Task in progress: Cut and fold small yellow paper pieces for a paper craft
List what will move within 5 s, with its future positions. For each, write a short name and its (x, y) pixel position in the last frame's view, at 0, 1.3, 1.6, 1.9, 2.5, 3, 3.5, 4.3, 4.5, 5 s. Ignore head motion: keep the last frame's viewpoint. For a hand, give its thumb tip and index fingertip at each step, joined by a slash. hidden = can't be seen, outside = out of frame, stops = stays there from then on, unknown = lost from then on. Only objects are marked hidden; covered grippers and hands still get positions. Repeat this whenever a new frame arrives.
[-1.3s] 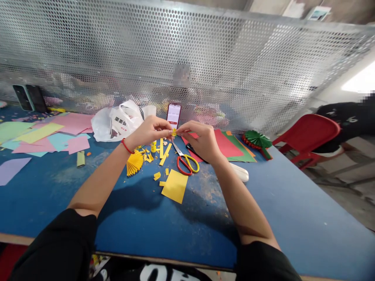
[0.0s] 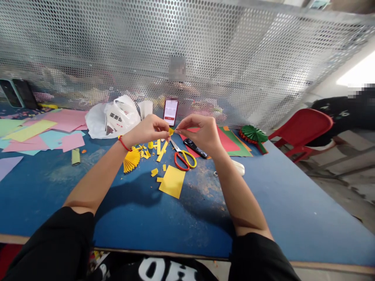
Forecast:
small folded yellow paper piece: (171, 131) (174, 128) (174, 128) (175, 128) (174, 128) (175, 129) (175, 128) (176, 128) (176, 127) (177, 124)
left hand: (173, 136)/(170, 140) (177, 130)/(170, 132) (178, 133)/(169, 133) (181, 134)/(170, 134) (179, 132)/(173, 132) (178, 133)/(176, 130) (178, 132)/(178, 132) (179, 132)/(179, 128) (179, 131)/(178, 128) (179, 127)/(178, 125)
right hand: (175, 130)/(179, 130) (182, 128)/(182, 128) stops

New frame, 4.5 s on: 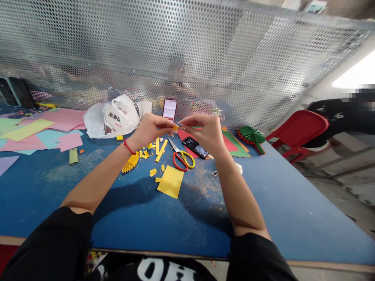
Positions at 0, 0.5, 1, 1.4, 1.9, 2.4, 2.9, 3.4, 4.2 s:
left hand: (178, 131)/(177, 128) (178, 127)/(177, 125) (177, 129)/(172, 131) (181, 130)/(175, 132) (181, 133)/(173, 138) (178, 133)/(172, 139) (177, 133)/(173, 137) (177, 133)/(173, 134) (148, 137)/(152, 125)
right hand: (182, 128)/(179, 125) (180, 128)/(181, 124) (180, 128)/(182, 124) (180, 128)/(181, 124) (180, 129)/(180, 126) (180, 130)/(180, 128) (180, 131)/(180, 129) (179, 132)/(180, 130) (197, 140)/(204, 138)

